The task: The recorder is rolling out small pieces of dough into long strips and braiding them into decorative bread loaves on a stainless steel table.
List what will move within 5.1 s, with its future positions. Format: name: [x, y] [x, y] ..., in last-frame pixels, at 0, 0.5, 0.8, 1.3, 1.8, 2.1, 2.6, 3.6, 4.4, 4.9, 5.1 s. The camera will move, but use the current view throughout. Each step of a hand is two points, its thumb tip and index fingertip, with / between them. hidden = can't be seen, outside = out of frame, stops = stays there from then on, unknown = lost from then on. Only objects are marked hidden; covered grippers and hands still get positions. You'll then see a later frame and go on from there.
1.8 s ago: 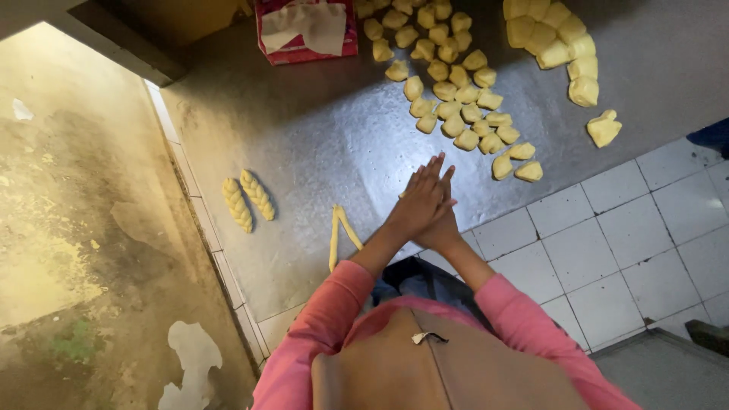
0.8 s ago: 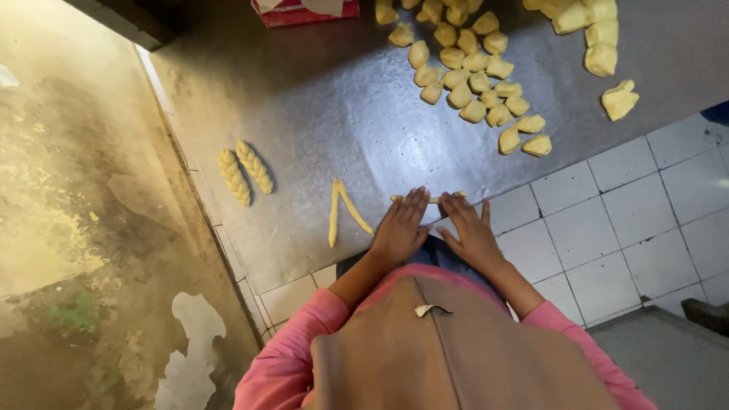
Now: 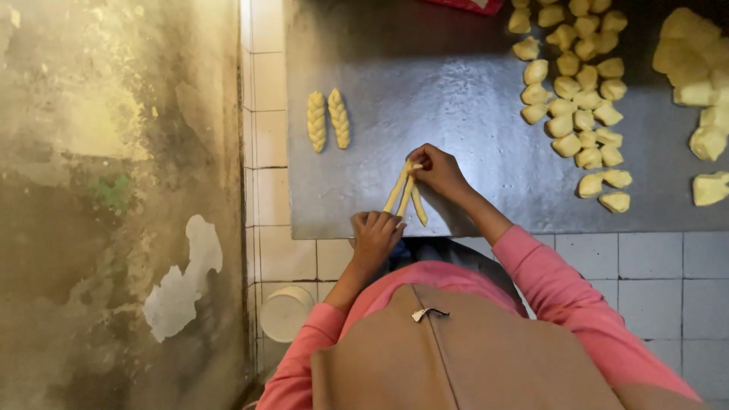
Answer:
three-strand dough braid: [407, 191] [400, 187] [403, 187] [407, 183] [396, 166] [400, 176] [406, 172] [405, 175] [410, 184] [413, 183] [416, 182]
left hand: [408, 222]/[402, 218] [399, 233]/[401, 218] [399, 233]/[403, 219] [388, 196]/[381, 191] [382, 139]/[379, 137] [392, 179]/[390, 171] [419, 224]/[421, 212] [408, 223]/[412, 207] [406, 220]/[410, 209] [403, 227]/[402, 224] [396, 207]/[397, 190]
right hand: [411, 177]/[412, 161] [404, 168]/[410, 163] [408, 166]/[408, 158] [422, 199]/[430, 198] [375, 199]/[378, 193] [397, 206]/[412, 205] [428, 164]/[427, 169] [419, 188]/[421, 186] [421, 203]/[425, 196] [409, 213]/[413, 207] [410, 210]/[410, 205]

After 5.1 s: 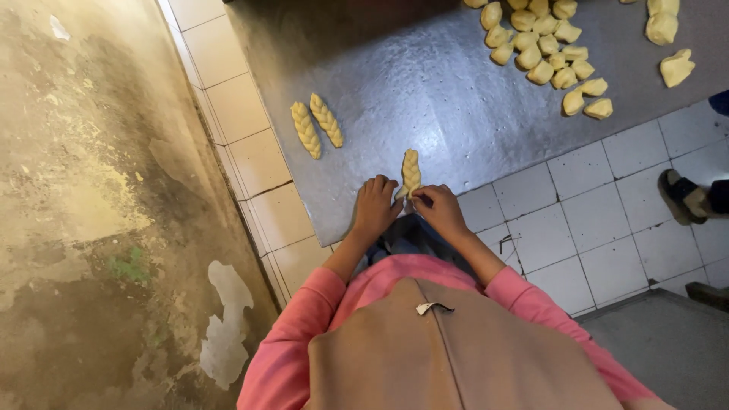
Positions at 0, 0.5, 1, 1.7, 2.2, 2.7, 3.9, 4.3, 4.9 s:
three-strand dough braid: [411, 173] [409, 170] [412, 172] [412, 172] [417, 173] [417, 173] [332, 122] [325, 111] [325, 111]
three-strand dough braid: hidden hidden hidden hidden hidden hidden hidden [483, 38] [396, 107]
left hand: [400, 201]/[396, 186] [412, 203]/[411, 197] [413, 217]/[410, 214] [415, 202]/[412, 201] [412, 211]/[414, 202] [407, 203]/[408, 195] [320, 92]/[310, 88] [288, 102]/[288, 89] [345, 144]/[348, 131]
right hand: [414, 201]/[412, 196] [422, 207]/[420, 201] [415, 205]/[418, 200] [415, 216]/[414, 207] [426, 203]/[429, 202] [418, 214]/[420, 208] [348, 120]/[351, 97] [475, 59]/[481, 43] [373, 80]/[388, 36]

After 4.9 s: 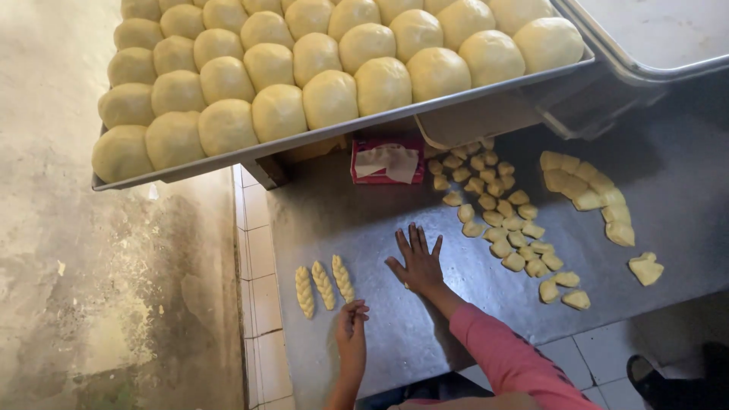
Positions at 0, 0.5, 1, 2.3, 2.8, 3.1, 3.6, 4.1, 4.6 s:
three-strand dough braid: [407, 284] [430, 335] [454, 318] [428, 324] [415, 332] [416, 328] stops
dough strand: hidden hidden hidden [517, 252] [517, 252] [514, 239] [489, 292] [485, 305] [481, 317]
left hand: [360, 315]/[363, 303] [476, 338]/[469, 311] [471, 324]/[451, 285] [428, 342]/[417, 334] [412, 372]/[411, 355] [420, 365]/[417, 345] [441, 340]/[422, 311] [442, 326]/[421, 301] [529, 340]/[527, 308]
right hand: [388, 261]/[401, 230] [438, 360]/[434, 322] [439, 357]/[453, 297] [444, 307]/[438, 303] [425, 309]/[420, 298] [482, 242]/[492, 225] [489, 297]/[487, 281] [434, 272]/[445, 239] [477, 361]/[488, 312]

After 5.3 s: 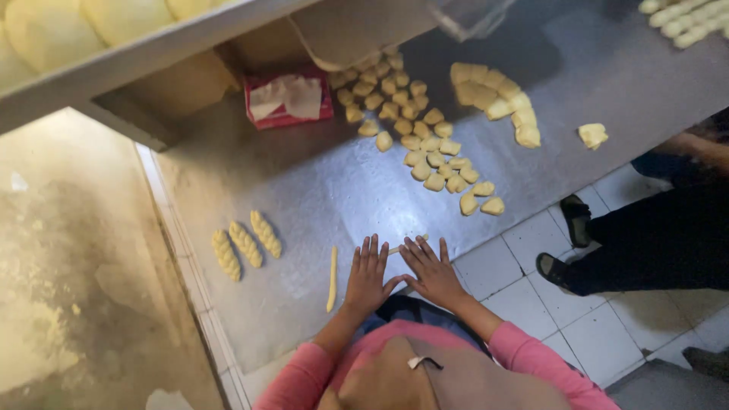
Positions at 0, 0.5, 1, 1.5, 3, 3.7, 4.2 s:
three-strand dough braid: [333, 278] [339, 281] [344, 284] [349, 277] stops
dough strand: [395, 248] [374, 264] [357, 283] [361, 273] stops
dough strand: [468, 204] [468, 204] [468, 204] [471, 209] [389, 239] [410, 249] [369, 276]
left hand: [404, 278]/[386, 244] [359, 263]/[358, 253] [342, 258]/[339, 255] [349, 266]/[338, 247] [427, 230]/[424, 205] [400, 262]/[396, 240] [372, 308]/[365, 304]
right hand: [402, 275]/[400, 247] [396, 275]/[399, 271] [366, 307]/[372, 294] [470, 227]/[467, 218] [390, 271]/[395, 219] [435, 257]/[433, 236] [371, 256]/[362, 249]

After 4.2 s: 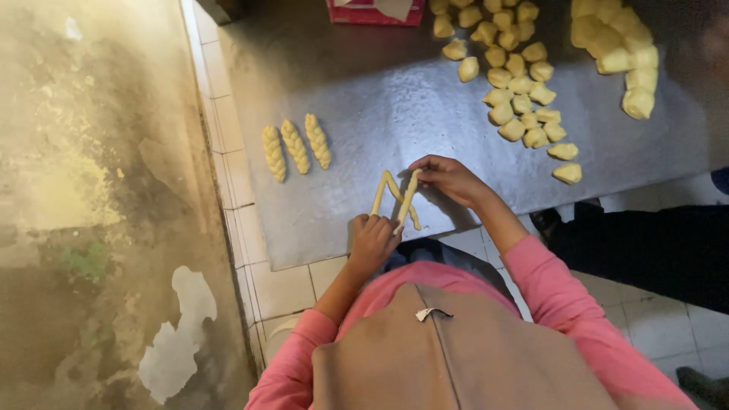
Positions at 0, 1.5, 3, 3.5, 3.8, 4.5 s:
three-strand dough braid: [387, 194] [394, 186] stops
left hand: [405, 229]/[399, 224] [353, 175]/[349, 175] [386, 210]/[380, 208] [388, 191]/[384, 191] [398, 204]/[395, 199] [401, 219]/[411, 203]
right hand: [420, 177]/[411, 168] [432, 170]/[432, 174] [403, 184]/[402, 182] [405, 204]/[401, 193] [396, 181]/[398, 176] [417, 197]/[427, 186]

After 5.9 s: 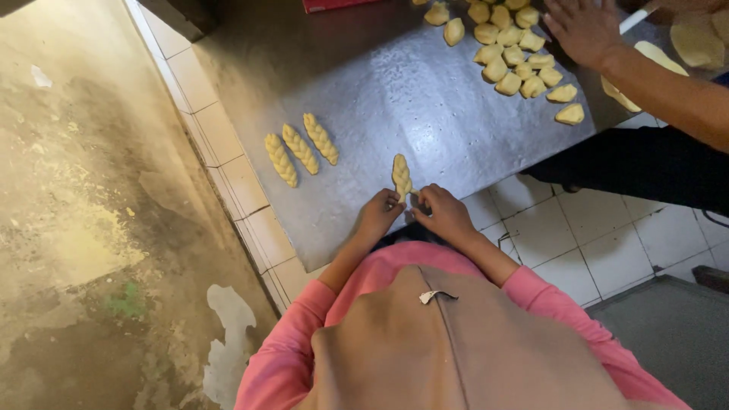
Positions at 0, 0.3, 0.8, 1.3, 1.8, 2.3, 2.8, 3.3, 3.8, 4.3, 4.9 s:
three-strand dough braid: [401, 178] [402, 178] [405, 178] [402, 175] [404, 177] [405, 178] [403, 176] [405, 177] [404, 180] [403, 183] [333, 109]
left hand: [404, 205]/[399, 199] [410, 216]/[408, 204] [394, 213]/[389, 197] [407, 210]/[404, 203] [409, 216]/[413, 207] [399, 209]/[398, 203] [405, 203]/[402, 204] [404, 214]/[405, 206] [402, 217]/[398, 216] [398, 160]/[399, 155] [309, 110]/[308, 82]
right hand: [413, 215]/[423, 204] [424, 199]/[428, 198] [412, 218]/[406, 203] [411, 233]/[412, 227] [420, 203]/[421, 198] [412, 221]/[412, 211] [410, 227]/[408, 210] [419, 208]/[420, 203] [413, 219]/[413, 214] [408, 212]/[410, 209] [363, 142]/[351, 128]

